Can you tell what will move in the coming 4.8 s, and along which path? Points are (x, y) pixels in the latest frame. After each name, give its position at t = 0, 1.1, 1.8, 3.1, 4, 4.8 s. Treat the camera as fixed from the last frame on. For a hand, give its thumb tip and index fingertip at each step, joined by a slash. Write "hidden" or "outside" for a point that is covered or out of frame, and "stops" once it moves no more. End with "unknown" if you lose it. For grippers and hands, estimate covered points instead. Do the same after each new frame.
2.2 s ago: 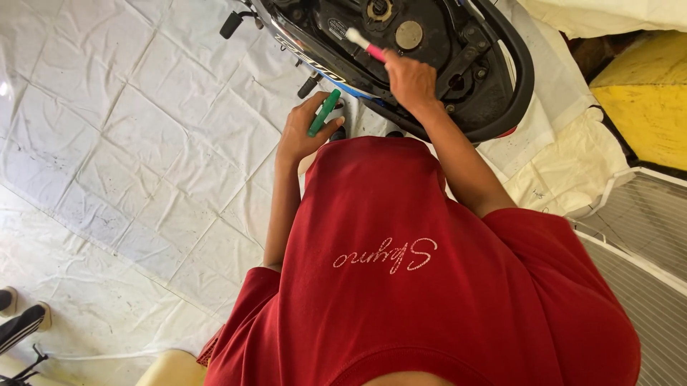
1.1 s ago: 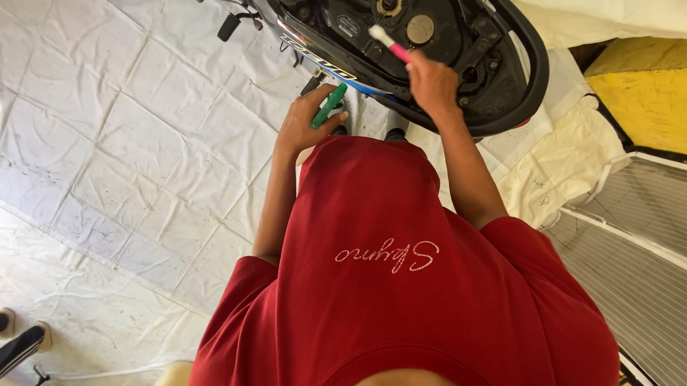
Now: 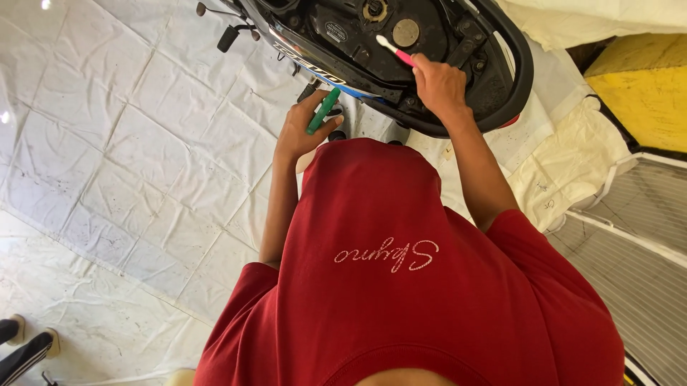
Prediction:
pink and white toothbrush: (404, 57) (405, 63) (406, 76) (418, 93) (437, 67) (424, 68)
right hand: (413, 69)/(414, 66) (417, 74)/(419, 71) (422, 82)/(424, 82) (435, 96)/(438, 97) (445, 78)/(451, 85) (435, 80)/(440, 83)

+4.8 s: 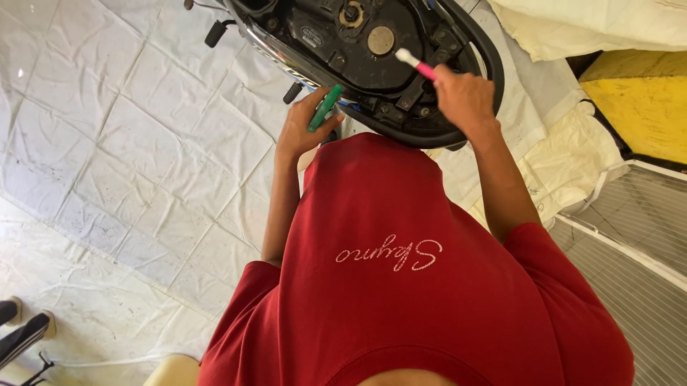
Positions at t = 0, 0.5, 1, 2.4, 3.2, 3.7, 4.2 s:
pink and white toothbrush: (425, 70) (413, 80) (418, 69) (423, 34) (408, 28) (403, 27) (404, 19)
right hand: (436, 81)/(440, 84) (432, 86)/(433, 84) (434, 75)/(440, 78) (431, 47)/(434, 49) (416, 41)/(419, 43) (408, 37)/(409, 39) (408, 32)/(410, 35)

